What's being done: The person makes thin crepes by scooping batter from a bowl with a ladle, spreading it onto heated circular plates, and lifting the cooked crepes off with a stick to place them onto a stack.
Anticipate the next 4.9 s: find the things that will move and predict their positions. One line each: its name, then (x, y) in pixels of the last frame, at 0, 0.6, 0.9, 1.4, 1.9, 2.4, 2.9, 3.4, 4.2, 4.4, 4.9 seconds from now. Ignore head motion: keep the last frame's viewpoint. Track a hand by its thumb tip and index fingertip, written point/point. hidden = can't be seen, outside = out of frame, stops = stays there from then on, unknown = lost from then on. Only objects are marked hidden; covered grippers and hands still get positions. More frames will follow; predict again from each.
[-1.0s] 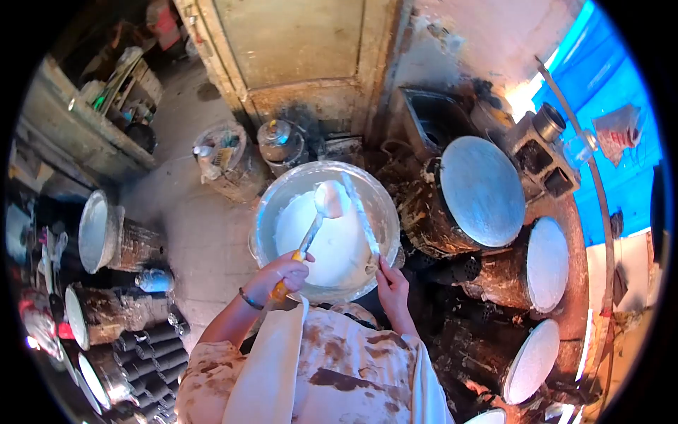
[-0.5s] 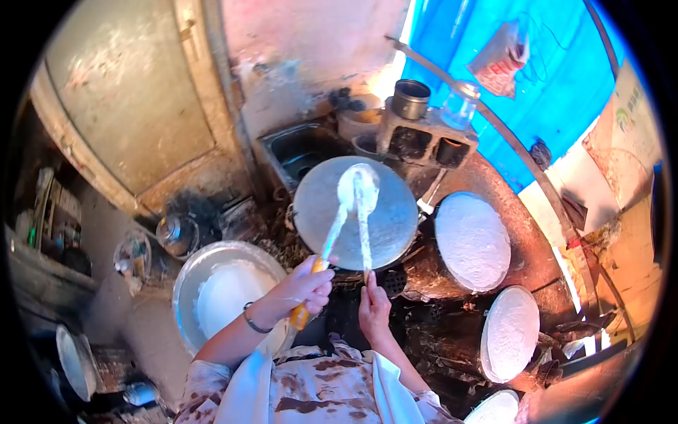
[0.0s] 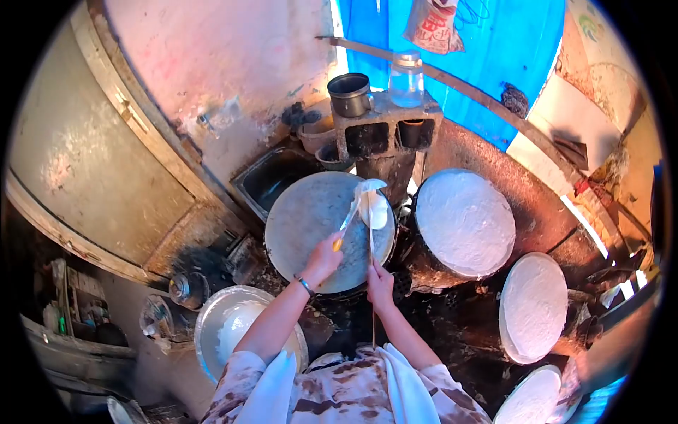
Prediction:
metal ladle with yellow handle: (351, 215) (299, 214) (272, 261) (234, 305) (213, 307) (227, 300) (228, 294) (233, 301) (220, 353) (215, 361) (225, 349)
long flat wooden stick: (372, 258) (368, 260) (372, 240) (353, 251) (359, 252) (360, 214) (338, 222) (327, 243) (280, 295) (294, 307) (334, 317)
left hand: (337, 246)/(340, 227) (305, 245)/(300, 225) (283, 297)/(276, 280) (249, 343)/(246, 323) (242, 350)/(234, 327) (250, 347)/(243, 319) (251, 345)/(245, 316) (259, 342)/(252, 316) (239, 385)/(236, 363) (233, 392)/(230, 371) (241, 382)/(241, 363)
right hand: (374, 263)/(376, 253) (359, 252)/(360, 248) (355, 237)/(355, 236) (344, 244)/(346, 242) (368, 240)/(366, 237) (358, 223)/(357, 220) (352, 233)/(351, 230) (354, 247)/(349, 244) (275, 292)/(275, 294) (301, 308)/(300, 313) (346, 318)/(343, 323)

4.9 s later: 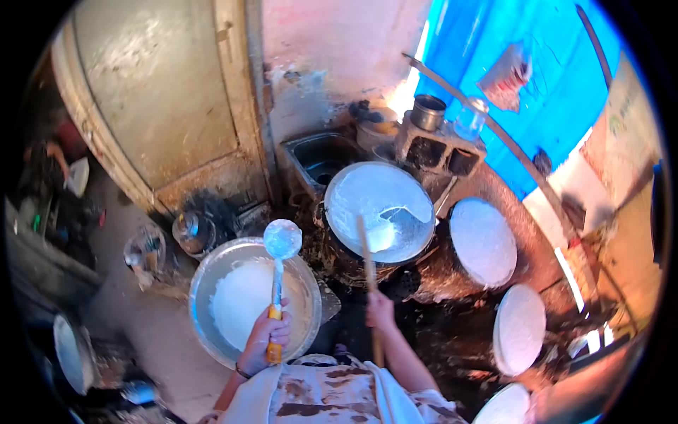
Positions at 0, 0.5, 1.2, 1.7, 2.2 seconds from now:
metal ladle with yellow handle: (278, 283) (301, 276) (322, 257) (350, 235) (376, 248)
long flat wooden stick: (371, 284) (419, 281) (400, 257) (416, 251) (381, 274)
left hand: (287, 323)/(290, 302) (303, 310)/(307, 289) (323, 298)/(328, 278) (343, 270)/(354, 250) (395, 273)/(387, 269)
right hand: (382, 287)/(378, 291) (420, 278)/(415, 278) (411, 250)/(405, 256) (413, 249)/(407, 250) (383, 275)/(379, 270)

